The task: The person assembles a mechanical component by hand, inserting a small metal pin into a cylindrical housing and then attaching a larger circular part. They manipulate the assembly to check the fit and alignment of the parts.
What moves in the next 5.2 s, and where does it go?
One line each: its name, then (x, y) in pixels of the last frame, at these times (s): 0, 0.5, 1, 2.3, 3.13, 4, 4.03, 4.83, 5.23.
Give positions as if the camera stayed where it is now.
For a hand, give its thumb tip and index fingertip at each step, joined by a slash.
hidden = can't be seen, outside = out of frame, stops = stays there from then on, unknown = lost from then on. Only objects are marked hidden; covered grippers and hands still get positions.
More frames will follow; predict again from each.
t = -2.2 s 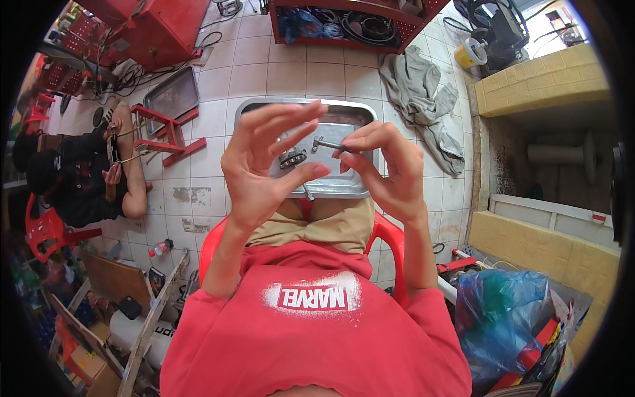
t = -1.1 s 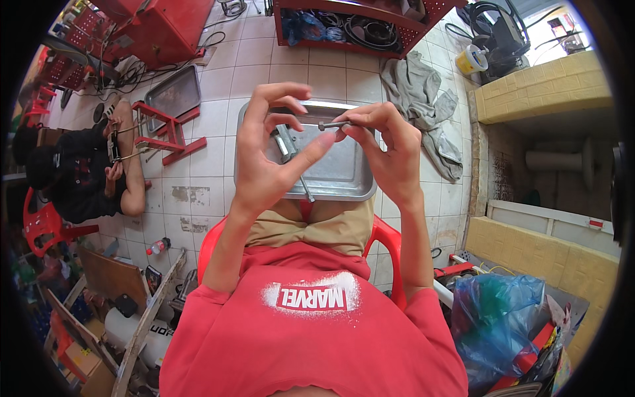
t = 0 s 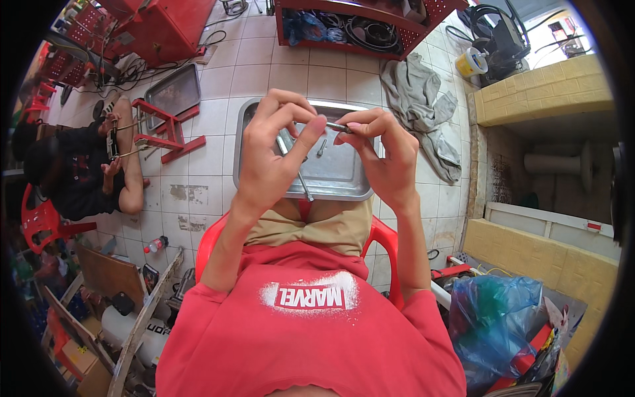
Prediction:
left hand: (323, 132)/(318, 122) (329, 131)/(322, 119) (323, 132)/(316, 119) (326, 130)/(319, 127) (328, 142)/(326, 118) (325, 143)/(325, 122) (326, 145)/(324, 123) (317, 134)/(314, 128) (314, 122)/(302, 123)
right hand: (343, 132)/(357, 132) (350, 133)/(360, 130) (346, 136)/(357, 134) (345, 131)/(350, 130) (342, 135)/(349, 129) (338, 142)/(344, 130) (338, 141)/(344, 130) (334, 142)/(339, 127) (344, 148)/(343, 117)

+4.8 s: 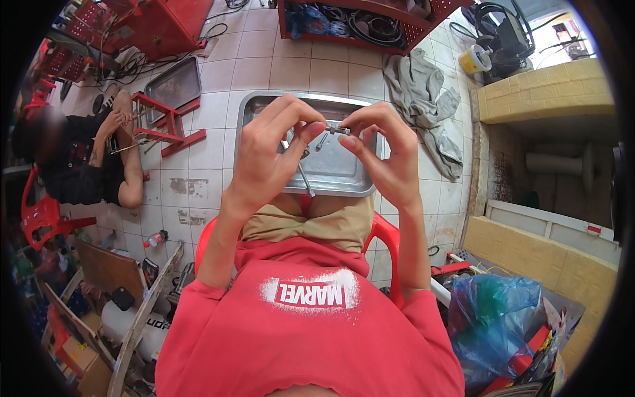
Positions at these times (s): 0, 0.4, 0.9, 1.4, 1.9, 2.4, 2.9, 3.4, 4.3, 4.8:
small steel bolt with nut: (336, 130) (332, 120) (330, 112) (338, 123) (339, 123) (336, 123) (330, 146) (326, 163) stops
left hand: (321, 130)/(318, 124) (318, 118)/(305, 118) (320, 111)/(306, 117) (326, 119)/(315, 121) (327, 120)/(315, 122) (326, 123)/(316, 123) (308, 129)/(298, 123) (240, 236)/(234, 237) (236, 275)/(236, 274) (236, 271)/(235, 272)
right hand: (339, 139)/(344, 123) (348, 144)/(349, 113) (363, 120)/(367, 102) (349, 115)/(349, 113) (347, 120)/(345, 112) (339, 133)/(341, 113) (333, 137)/(336, 134) (358, 173)/(365, 167) (357, 272)/(356, 272) (351, 257)/(350, 257)

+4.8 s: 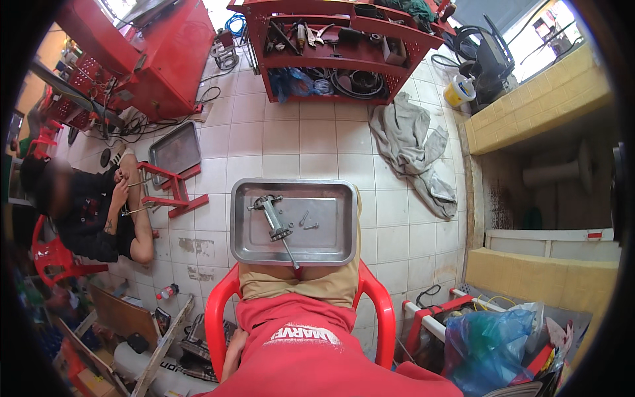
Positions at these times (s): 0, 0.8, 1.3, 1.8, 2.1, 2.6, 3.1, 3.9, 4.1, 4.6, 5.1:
cylindrical metal puller assembly: (273, 218) (273, 218) (273, 218) (273, 218) (273, 218) (273, 218) (273, 218) (276, 260) (285, 239) (273, 254) (273, 261)
rectangular steel tray: (295, 222) (295, 222) (295, 222) (298, 231) (297, 255) (296, 280) (292, 274) (285, 293) stops
left hand: (241, 324)/(241, 324) (250, 334)/(244, 336) (227, 271)/(216, 261) (242, 253)/(233, 246) (249, 281)/(239, 275) (247, 295)/(238, 293) (245, 279)/(236, 271) (270, 285)/(249, 265) (270, 282)/(245, 261) (273, 281)/(279, 263) (262, 316)/(278, 265)
right hand: (347, 309)/(346, 308) (360, 340)/(359, 338) (370, 329)/(366, 325) (348, 234)/(357, 230) (353, 249)/(361, 247) (352, 280)/(362, 277) (347, 271)/(363, 264) (306, 280)/(309, 278) (315, 271)/(314, 274) (305, 283)/(305, 282) (301, 289)/(301, 288)

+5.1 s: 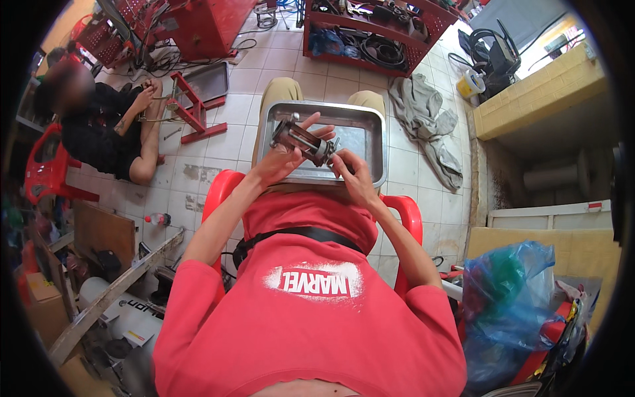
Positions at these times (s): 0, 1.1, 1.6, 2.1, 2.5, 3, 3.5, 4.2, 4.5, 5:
cylindrical metal puller assembly: (303, 141) (350, 150) (335, 131) (320, 126) (303, 154) (309, 132) (333, 127) (330, 115) (335, 123) (335, 134)
left hand: (297, 150)/(319, 117) (359, 179)/(363, 137) (349, 147)/(349, 128) (327, 134)/(313, 117) (317, 140)/(289, 124) (307, 129)/(291, 114) (342, 149)/(335, 107) (339, 141)/(330, 95) (340, 142)/(334, 102) (342, 154)/(340, 114)
right hand: (333, 159)/(331, 164) (341, 163)/(332, 164) (341, 156)/(332, 160) (337, 162)/(343, 131) (304, 196)/(315, 130) (318, 167)/(333, 110) (362, 134)/(372, 128) (367, 115)/(369, 112) (369, 117)/(370, 115) (382, 135)/(391, 120)

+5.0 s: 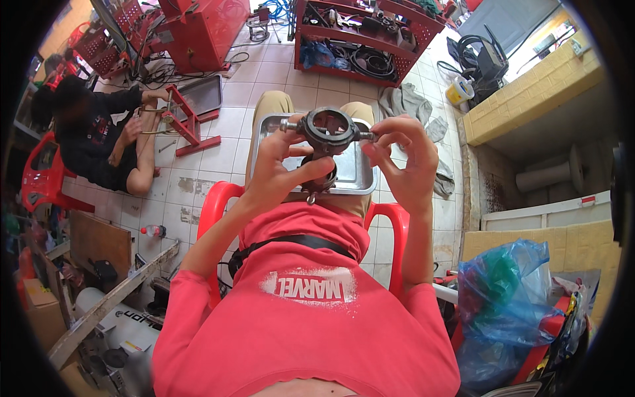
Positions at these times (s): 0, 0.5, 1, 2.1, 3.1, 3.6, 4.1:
cylindrical metal puller assembly: (324, 144) (293, 122) (290, 122) (333, 140) (335, 141) (330, 143) (337, 158)
left hand: (330, 162)/(327, 124) (283, 116)/(295, 92) (324, 149)/(313, 107) (343, 166)/(342, 142) (341, 166)/(343, 142) (346, 181)/(336, 138) (341, 184)/(337, 145)
right hand: (367, 142)/(375, 128) (314, 173)/(317, 145) (337, 146)/(339, 109) (383, 112)/(378, 108) (375, 120)/(376, 117) (377, 135)/(384, 128) (385, 138)/(388, 137)

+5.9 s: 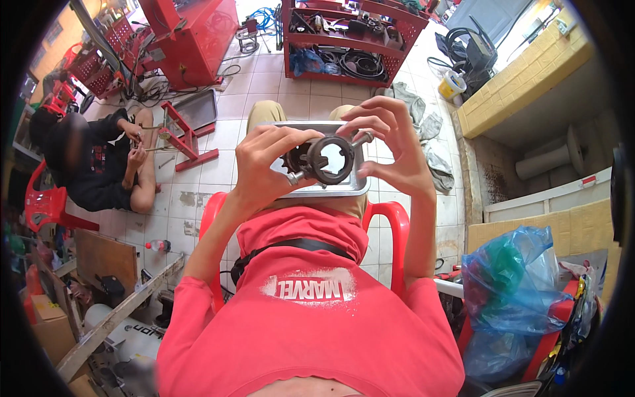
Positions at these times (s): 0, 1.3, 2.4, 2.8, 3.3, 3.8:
cylindrical metal puller assembly: (320, 160) (317, 151) (318, 153) (316, 152) (312, 148) (316, 153)
right hand: (360, 131)/(357, 126) (361, 131)/(359, 122) (362, 132)/(359, 126) (363, 126)/(355, 121) (368, 122)/(353, 122) (357, 126)/(344, 134)

